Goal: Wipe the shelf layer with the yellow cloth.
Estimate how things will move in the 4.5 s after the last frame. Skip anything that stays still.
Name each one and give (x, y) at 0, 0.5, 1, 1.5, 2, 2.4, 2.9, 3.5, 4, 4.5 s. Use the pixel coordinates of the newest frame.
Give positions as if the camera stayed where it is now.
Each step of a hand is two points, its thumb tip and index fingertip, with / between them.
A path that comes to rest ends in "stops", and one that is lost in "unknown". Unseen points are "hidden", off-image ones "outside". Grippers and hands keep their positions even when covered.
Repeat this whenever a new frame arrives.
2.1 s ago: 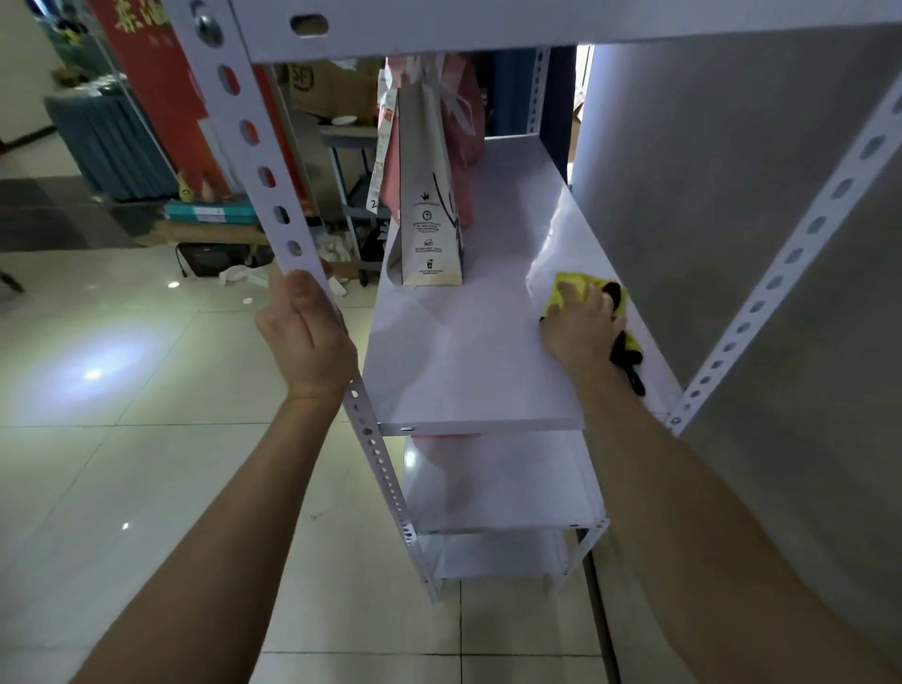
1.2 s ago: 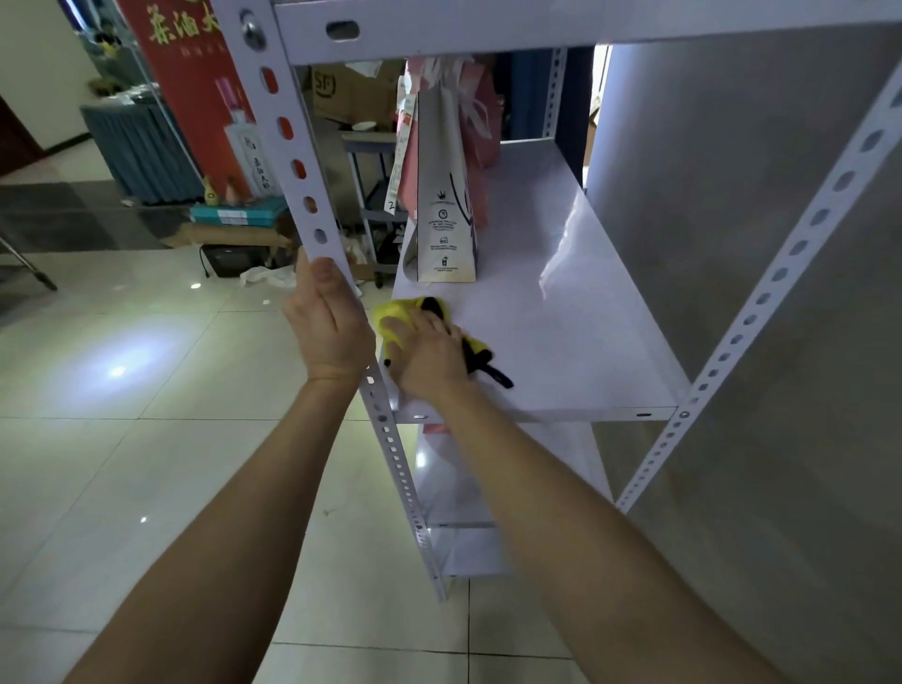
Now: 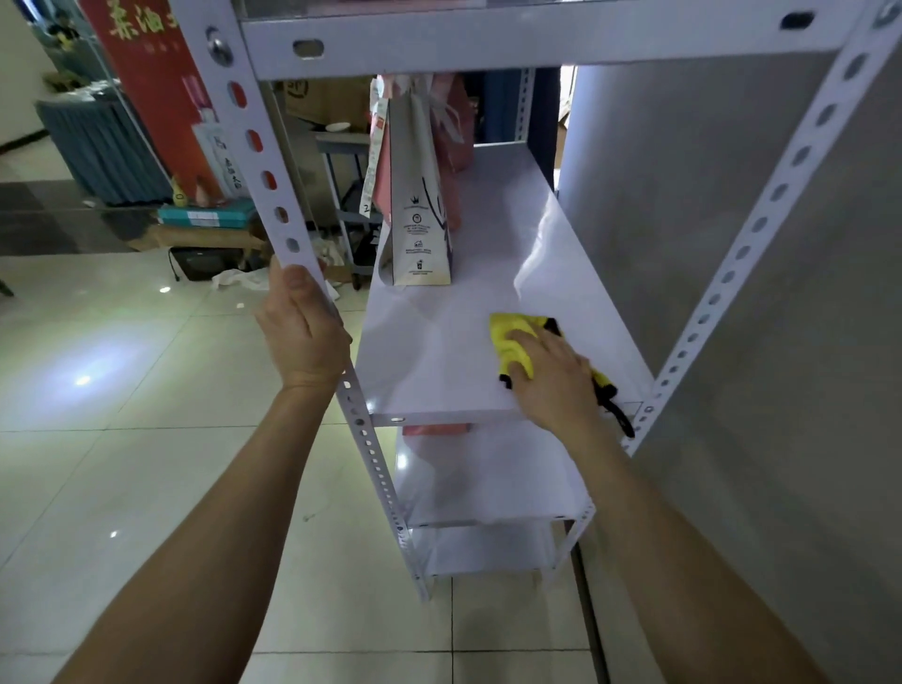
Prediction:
yellow and black cloth: (538, 350) (522, 363) (532, 211) outside outside outside outside outside outside outside
left hand: (279, 262)/(312, 270) (286, 262)/(321, 286) (189, 117)/(217, 137) outside outside outside outside outside outside/(420, 17) outside/(418, 19)
right hand: (518, 369)/(517, 335) (502, 395)/(494, 356) (535, 242)/(534, 151) outside outside/(304, 2) outside outside outside outside outside

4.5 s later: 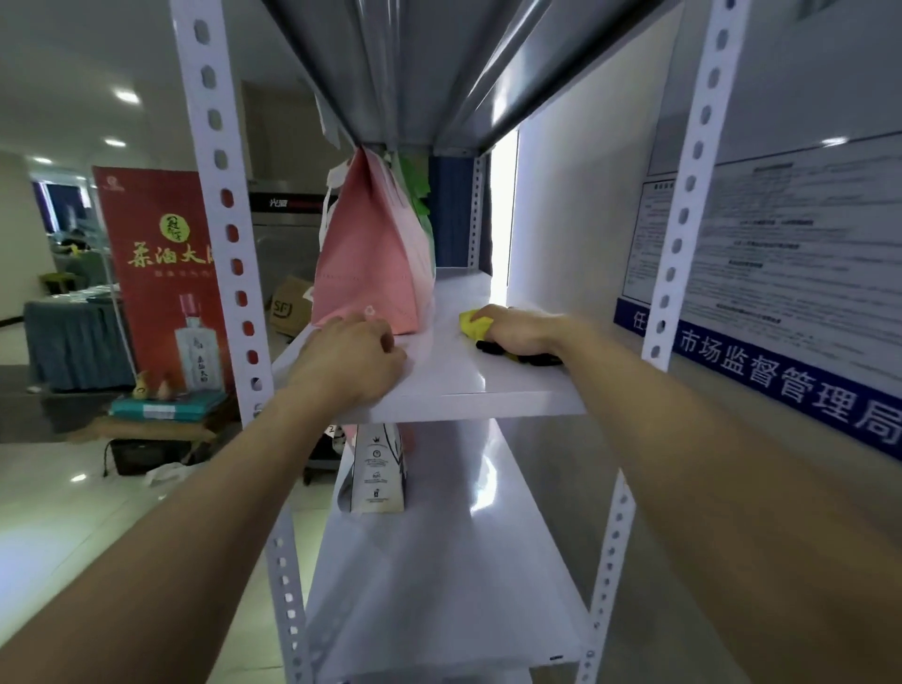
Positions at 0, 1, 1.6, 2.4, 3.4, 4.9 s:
yellow and black cloth: (483, 331) (481, 324) (528, 334) (319, 358) (481, 330) (356, 371)
left hand: (400, 353)/(387, 359) (402, 349)/(388, 352) (399, 338)/(381, 358) (275, 277)/(223, 180) (415, 347)/(395, 365) (256, 298)/(269, 234)
right hand: (477, 334)/(495, 342) (474, 330)/(479, 325) (523, 337)/(533, 350) (301, 355)/(297, 376) (474, 332)/(473, 331) (350, 372)/(320, 356)

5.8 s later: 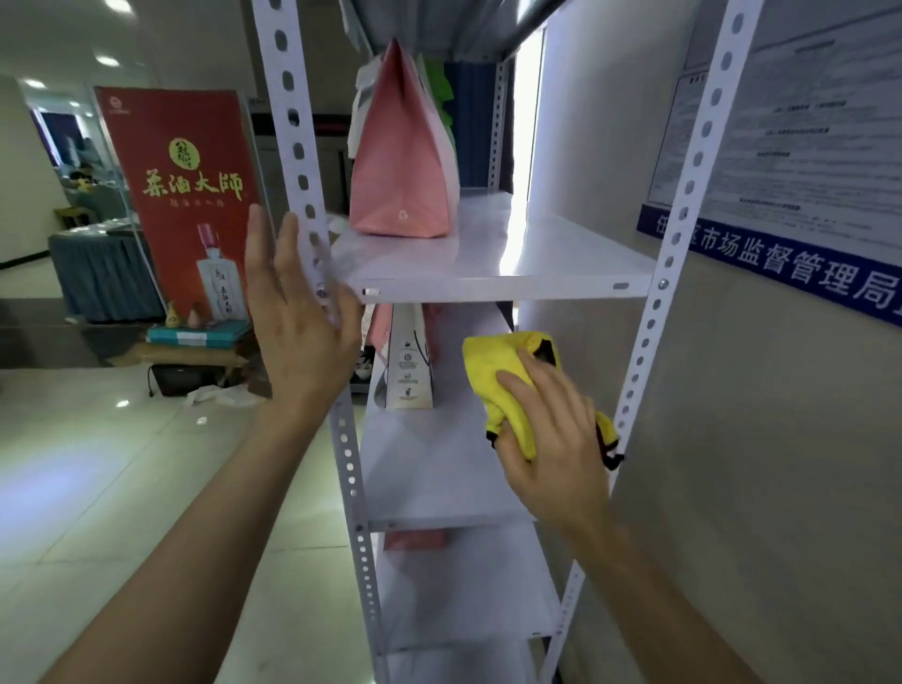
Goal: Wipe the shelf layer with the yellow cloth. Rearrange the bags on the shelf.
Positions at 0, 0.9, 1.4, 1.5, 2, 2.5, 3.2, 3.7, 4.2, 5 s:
yellow and black cloth: (516, 388) (468, 483) (466, 496) stops
plain pink bag with receipt: (379, 331) (379, 331) (379, 331) (379, 331) (379, 331) (379, 331) (379, 331) (379, 305) (399, 301) (385, 300)
left hand: (330, 276)/(275, 217) (362, 446)/(343, 439) (280, 533)/(280, 511) (236, 541)/(241, 519) (115, 526)/(131, 508) (167, 412)/(180, 405) (263, 354)/(278, 351) (347, 334)/(363, 319) (379, 318)/(392, 307) (391, 363)/(414, 335)
right hand: (509, 423)/(503, 376) (441, 517)/(450, 470) (328, 605)/(330, 572) (278, 606)/(285, 564) (207, 542)/(238, 503) (221, 426)/(245, 409) (276, 391)/(299, 386) (354, 351)/(378, 337) (381, 342)/(402, 322) (386, 386)/(406, 380)

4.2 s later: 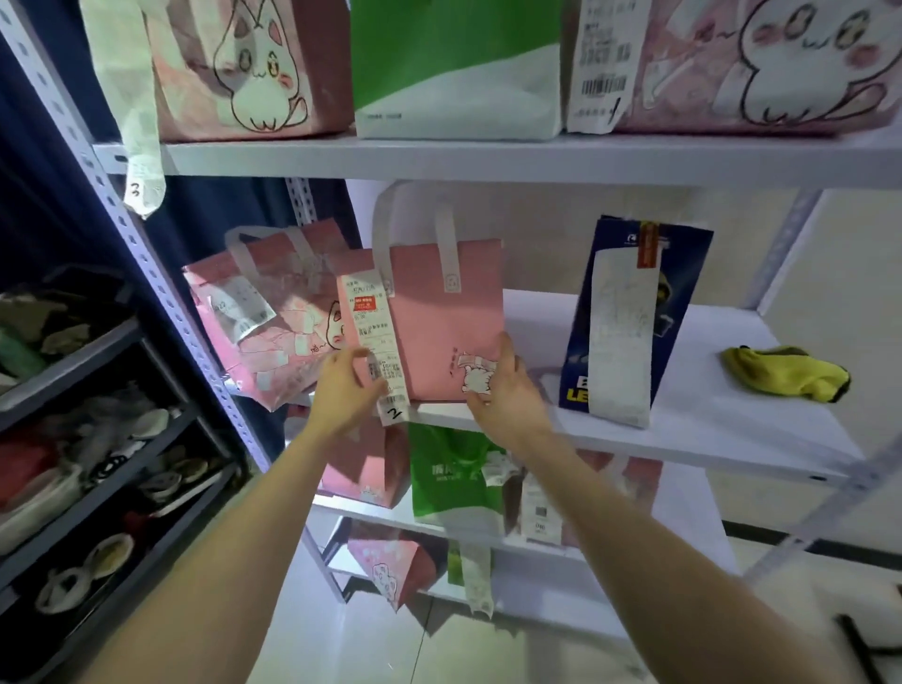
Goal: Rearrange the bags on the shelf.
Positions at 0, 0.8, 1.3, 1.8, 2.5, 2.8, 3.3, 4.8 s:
blue and white paper bag: (631, 319) (611, 318) (566, 332) stops
green pizza bag marked 14: (457, 63) (457, 63) (457, 63) outside outside (518, 5) (797, 415) (741, 353)
left hand: (381, 381)/(366, 352) (570, 380)/(564, 324) (505, 330)/(495, 286) (387, 59)/outside (343, 87)/(297, 16) (418, 217)/(374, 160) (689, 484)/(689, 452) (671, 261)/(667, 227)
right hand: (473, 391)/(502, 332) (603, 405)/(623, 370) (586, 349)/(618, 320) (512, 22)/outside (505, 53)/outside (640, 199)/(676, 102) (861, 527)/(887, 473) outside

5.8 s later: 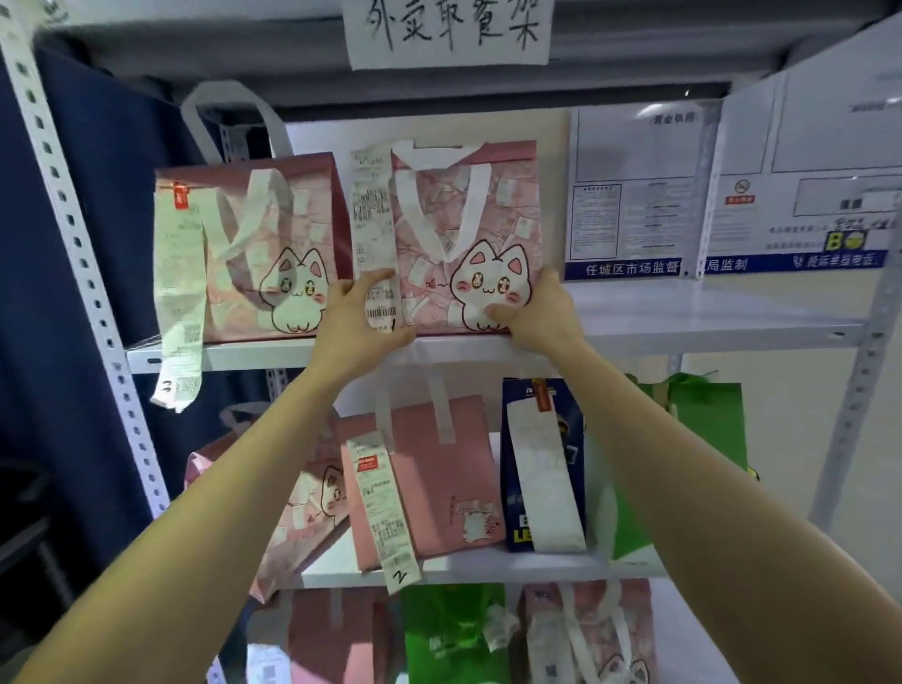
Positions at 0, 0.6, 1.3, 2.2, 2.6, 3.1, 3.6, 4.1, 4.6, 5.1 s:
plain pink bag with receipt: (423, 482) (423, 482) (403, 495) (698, 452) (745, 232) (707, 235) (697, 234) (704, 239) stops
pink cat bag marked 3: (251, 251) (251, 251) (251, 251) (251, 251) (251, 251) (251, 251) (251, 251) (251, 251) (251, 251) (270, 247)
left hand: (418, 329)/(395, 270) (338, 384)/(317, 348) (322, 511)/(320, 525) (630, 526)/(597, 454) (691, 307)/(653, 214) (677, 296)/(669, 239) (680, 295)/(669, 242) (591, 295)/(578, 248) (291, 295)/(280, 268) (186, 285)/(182, 261)
right hand: (490, 307)/(526, 284) (474, 390)/(481, 370) (469, 509)/(483, 466) (840, 534)/(901, 430) (873, 289)/outside (791, 264)/(832, 193) (795, 277)/(835, 204) (717, 254)/(717, 218) (385, 275)/(381, 250) (261, 312)/(276, 273)

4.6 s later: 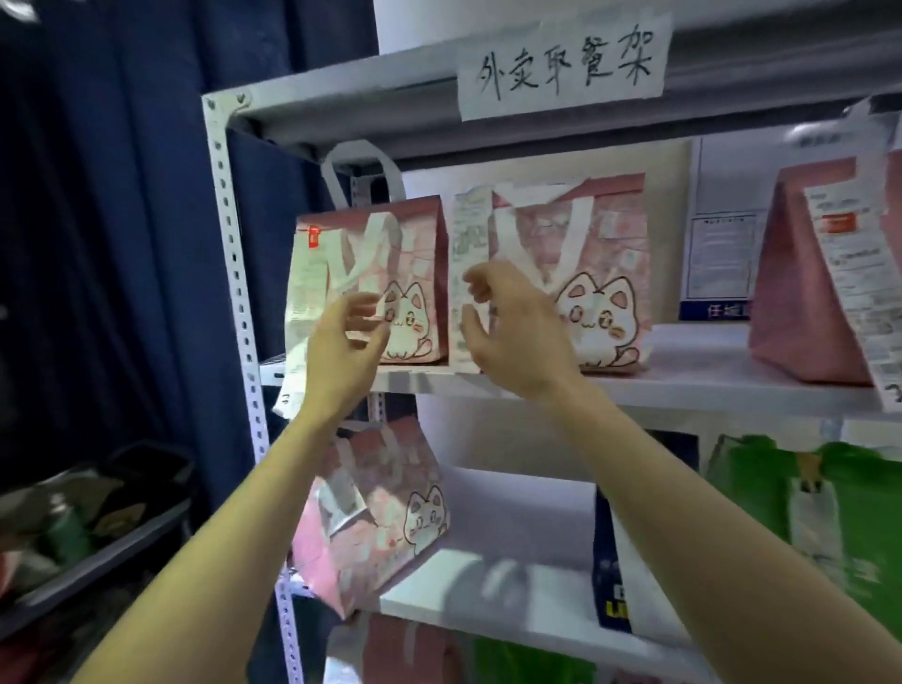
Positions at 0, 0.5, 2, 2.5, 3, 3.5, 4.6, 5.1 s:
pink cat bag marked 1: (561, 275) (561, 275) (561, 275) (561, 275) (561, 275) (434, 281) (319, 286) (319, 286)
pink cat bag marked 3: (374, 282) (376, 280) (484, 523) (479, 529) (465, 521) stops
left hand: (385, 324)/(379, 298) (305, 311)/(304, 290) (406, 568)/(421, 541) (414, 565)/(423, 545) (460, 352)/(448, 317) (391, 351)/(380, 298) (478, 325)/(476, 290) (833, 322)/(825, 303)
right hand: (470, 308)/(469, 285) (360, 337)/(376, 303) (542, 592)/(563, 556) (531, 591)/(569, 552) (598, 304)/(652, 275) (468, 341)/(505, 297) (526, 310)/(554, 268) outside

